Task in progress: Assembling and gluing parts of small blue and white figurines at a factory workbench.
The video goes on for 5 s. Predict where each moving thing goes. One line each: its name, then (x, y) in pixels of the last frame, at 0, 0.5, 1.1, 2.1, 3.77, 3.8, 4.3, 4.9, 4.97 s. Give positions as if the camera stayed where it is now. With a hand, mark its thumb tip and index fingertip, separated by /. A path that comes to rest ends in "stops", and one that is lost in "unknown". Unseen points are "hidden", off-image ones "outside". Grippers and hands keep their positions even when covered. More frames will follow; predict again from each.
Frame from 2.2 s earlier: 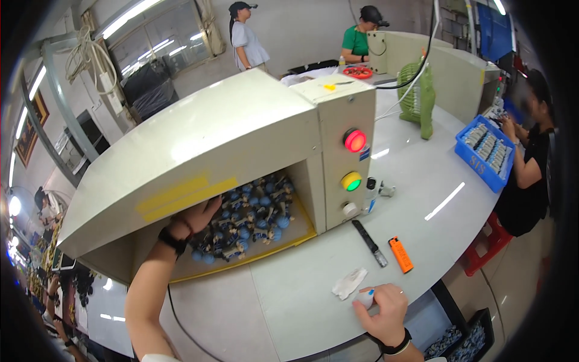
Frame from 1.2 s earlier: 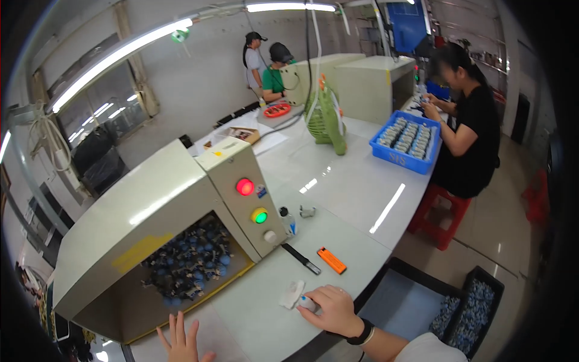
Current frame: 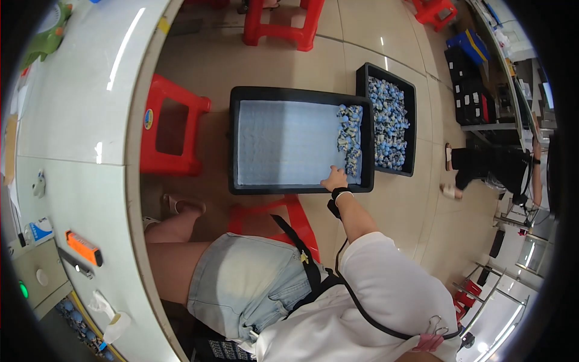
black tray with light blue liner: (300, 141) (294, 144) (309, 140) (361, 148) (307, 179) (304, 180) (306, 185) (301, 172) (299, 169)
left hand: outside outside (227, 355)/(213, 357) (315, 199)/(318, 200) (255, 258)/(243, 243) (251, 257)/(237, 242) (246, 249)/(241, 242) stops
right hand: (323, 182)/(334, 168) (318, 182)/(319, 187) (352, 179)/(355, 163) (438, 81)/(432, 69) (379, 110)/(375, 94) (377, 113)/(371, 96) (338, 86)/(337, 67) (201, 183)/(193, 129) (196, 190)/(188, 138)

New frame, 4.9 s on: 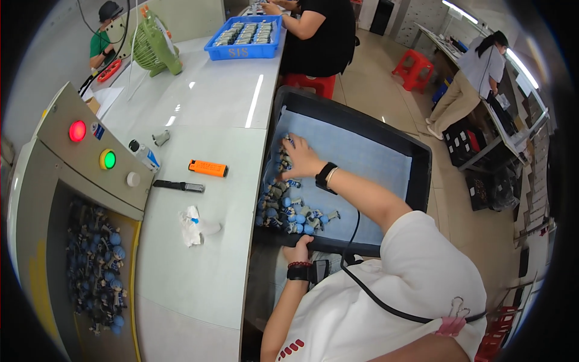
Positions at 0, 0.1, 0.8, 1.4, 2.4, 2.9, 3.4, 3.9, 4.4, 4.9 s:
black tray with light blue liner: (342, 176) (340, 175) (329, 177) (331, 170) (306, 170) (321, 190) (323, 180) (313, 177) stops
handful of blue and white figurines: (283, 158) (277, 164) (278, 173) (284, 170) (91, 341) (91, 333) (91, 333) hidden hidden hidden
handful of blue and white figurines: hidden hidden hidden hidden hidden hidden (264, 204) (252, 211) stops
left hand: (310, 236)/(300, 232) (309, 235)/(299, 231) (306, 233)/(301, 234) (307, 229)/(303, 231) (302, 214)/(302, 216) (306, 225)/(304, 230) (306, 226)/(302, 232) (296, 230)/(291, 232) (299, 231)/(294, 233) (300, 228)/(298, 232)
right hand: (282, 176)/(283, 141) (277, 182)/(278, 147) (263, 199)/(262, 172) (279, 186)/(274, 160) (89, 351)/(86, 341) (298, 133)/(298, 127) (263, 214)/(265, 198) (258, 225)/(251, 204) (262, 228)/(247, 203) (257, 229)/(252, 204)

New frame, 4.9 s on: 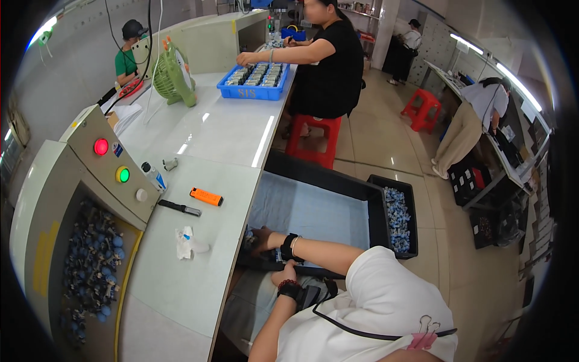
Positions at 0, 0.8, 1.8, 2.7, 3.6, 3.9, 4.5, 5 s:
black tray with light blue liner: (309, 214) (309, 214) (290, 196) (298, 227) (297, 215) (296, 217) (298, 217) (282, 201)
handful of blue and white figurines: (251, 240) (260, 239) (158, 329) hidden hidden hidden hidden hidden
handful of blue and white figurines: hidden hidden hidden hidden (269, 244) (274, 245) (297, 239) (161, 329)
left hand: (293, 261)/(291, 264) (293, 261)/(290, 264) (284, 254)/(281, 259) (294, 252)/(287, 258) (291, 258)/(287, 261) (292, 258)/(287, 260) (294, 257)/(290, 262) (299, 249)/(296, 255)
right hand: (252, 257)/(251, 233) (259, 248)/(254, 233) (167, 331)/(147, 320) (238, 226)/(227, 223) (267, 257)/(276, 238) (274, 258)/(276, 240) (301, 231)/(296, 224) (149, 326)/(139, 316)

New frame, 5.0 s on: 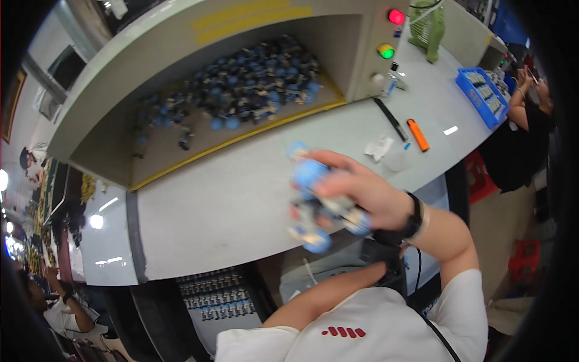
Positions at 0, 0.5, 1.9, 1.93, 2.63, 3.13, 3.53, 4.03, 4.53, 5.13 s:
black tray with light blue liner: (432, 199) (429, 221) (428, 214) (428, 214) (426, 216) (415, 210) (434, 193) (439, 200) (421, 216) (416, 211)
handful of blue and white figurines: (318, 199) (169, 113) hidden hidden hidden hidden hidden hidden hidden hidden
handful of blue and white figurines: hidden hidden (388, 194) (387, 194) (391, 202) (440, 226) (190, 153) (167, 114) hidden hidden
handful of blue and white figurines: hidden hidden hidden hidden hidden hidden hidden hidden (407, 270) (390, 277)
left hand: (405, 243)/(396, 244) (369, 218)/(358, 219) (392, 243)/(385, 242) (392, 243)/(385, 242) (390, 245)/(383, 243) (395, 243)/(387, 243) (403, 244)/(394, 243) (398, 242)/(387, 244) (393, 240)/(381, 239) (383, 242)/(375, 239)
right hand: (317, 187)/(298, 166) (172, 122)/(185, 95) (375, 199)/(385, 187) (372, 198)/(384, 186) (379, 213)/(392, 187) (426, 254)/(444, 191) (185, 167)/(192, 135) (191, 135)/(186, 118) (446, 236)/(440, 237) (386, 275)/(400, 269)

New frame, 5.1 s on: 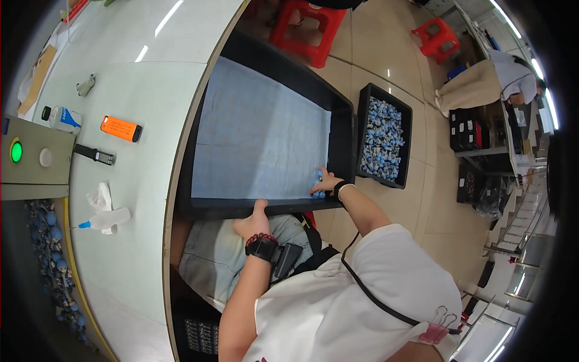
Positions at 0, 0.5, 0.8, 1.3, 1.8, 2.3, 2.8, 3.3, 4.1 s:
black tray with light blue liner: (262, 134) (270, 135) (266, 130) (270, 128) (252, 106) (260, 126) (263, 132) (262, 122) (326, 141)
handful of blue and white figurines: (318, 185) (312, 193) (308, 187) (321, 158) (134, 335) (67, 305) hidden hidden hidden
left hand: (260, 201)/(253, 202) (262, 201)/(252, 204) (262, 202)/(253, 205) (266, 194)/(254, 196) (253, 219)/(250, 224) (244, 218)/(239, 224) (258, 181)/(247, 188) (260, 190)/(250, 192) (292, 129)/(281, 133)
right hand: (312, 190)/(320, 168) (304, 189)/(314, 177) (302, 179)/(305, 178) (317, 148)/(315, 143) (119, 340)/(111, 331) (46, 298)/(49, 292) (252, 80)/(233, 100) (339, 170)/(345, 168) (359, 221)/(356, 220)

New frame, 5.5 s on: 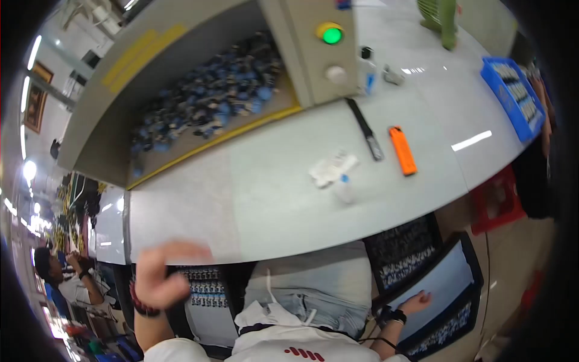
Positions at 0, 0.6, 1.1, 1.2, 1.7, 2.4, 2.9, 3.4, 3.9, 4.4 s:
black tray with light blue liner: (434, 291) (442, 271) stops
pile of blue and white figurines: (208, 98) (213, 103) (213, 106) (212, 108) (214, 108) (204, 104) (213, 104) (198, 100) (199, 97) (207, 107)
left hand: (191, 274)/(196, 245) (150, 106)/(141, 94) (159, 136)/(155, 115) (155, 132)/(149, 114) (151, 119)/(154, 109) (149, 116)/(144, 102) (190, 105)/(193, 86) (220, 126)/(228, 91) (205, 135)/(218, 97) (239, 57)/(237, 44)
right hand: (425, 293)/(430, 294) (377, 222)/(381, 214) (383, 210)/(385, 206) (383, 211)/(384, 207) (383, 213)/(385, 209) (379, 212)/(379, 204) (378, 212)/(379, 206) (380, 214)/(381, 208) (376, 215)/(378, 209) (371, 217)/(370, 212)

